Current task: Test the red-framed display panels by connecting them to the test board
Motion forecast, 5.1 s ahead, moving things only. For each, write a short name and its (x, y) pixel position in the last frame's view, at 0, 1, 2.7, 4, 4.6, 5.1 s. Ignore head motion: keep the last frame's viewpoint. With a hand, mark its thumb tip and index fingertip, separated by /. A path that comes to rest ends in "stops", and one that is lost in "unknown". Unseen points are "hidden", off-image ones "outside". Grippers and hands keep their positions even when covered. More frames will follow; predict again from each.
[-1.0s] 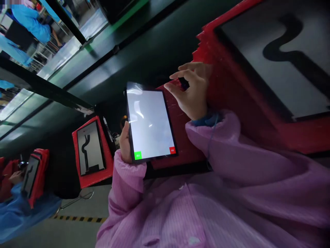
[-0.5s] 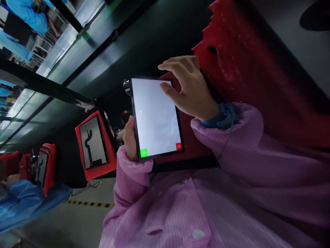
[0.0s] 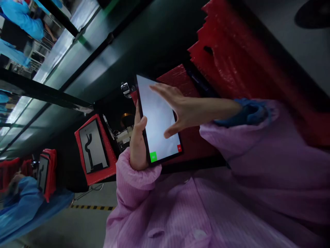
display panel with black ribbon cable: (159, 121) (169, 121) (166, 114) (161, 117) (161, 117) (169, 116)
red bubble-wrap sleeve: (188, 134) (188, 134) (188, 134) (188, 134) (188, 134) (171, 122)
orange test board flex cable: (127, 115) (127, 115) (127, 115) (139, 126) (126, 122) (115, 118)
left hand: (144, 116)/(144, 96) (153, 152)/(159, 138) (157, 158)/(152, 143) (139, 128)/(141, 129) (141, 128)/(143, 132) (138, 130)/(120, 116)
right hand: (158, 135)/(147, 86) (182, 113)/(148, 104) (187, 116)/(180, 108) (144, 128)/(145, 129) (144, 128)/(146, 129) (166, 83)/(164, 82)

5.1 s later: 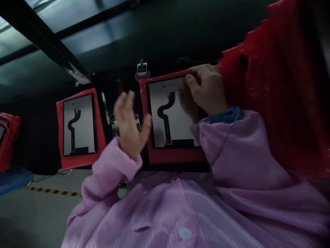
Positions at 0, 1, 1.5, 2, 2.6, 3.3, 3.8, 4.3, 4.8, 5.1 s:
display panel with black ribbon cable: (174, 112) (170, 124) (119, 126) (77, 128) stops
red bubble-wrap sleeve: (175, 118) (168, 129) (120, 130) (79, 131) stops
display panel with black ribbon cable: hidden outside outside outside outside (170, 114) stops
orange test board flex cable: (120, 87) (120, 87) (120, 87) (120, 87) (120, 87) (120, 87) (114, 90) (109, 90) (141, 103) (147, 108)
left hand: (150, 116)/(133, 93) (144, 144)/(142, 137) unknown
right hand: (186, 76)/(183, 74) (205, 59)/(201, 57) (165, 90)/(162, 91) (225, 136)/(232, 119) unknown

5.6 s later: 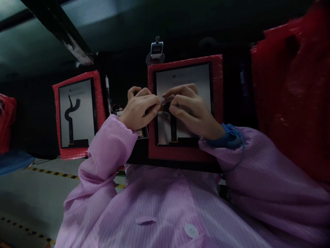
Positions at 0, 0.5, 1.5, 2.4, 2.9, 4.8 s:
display panel with black ribbon cable: (184, 105) (184, 105) (184, 105) (184, 105) (184, 105) (156, 95)
orange test board flex cable: (159, 103) (159, 103) (159, 103) (138, 97) (138, 97) hidden
left hand: (158, 105)/(156, 111) (158, 105)/(157, 112) (165, 106)/(160, 110) (149, 135)/(145, 123) (148, 136)/(144, 122) (116, 116)/(132, 109)
right hand: (169, 107)/(171, 114) (168, 108)/(170, 114) (166, 109)/(169, 114) (214, 106)/(211, 97) (209, 131)/(210, 116) (185, 148)/(242, 89)

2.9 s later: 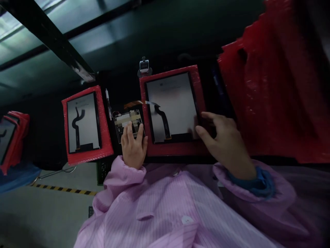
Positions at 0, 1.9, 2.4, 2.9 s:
display panel with black ribbon cable: (173, 108) (147, 101) (150, 101) (154, 102)
left hand: (146, 136)/(142, 125) (117, 119)/(129, 113) unknown
right hand: (197, 127)/(198, 115) (172, 137)/(201, 89) (141, 118)/(135, 94) (162, 131)/(157, 117)

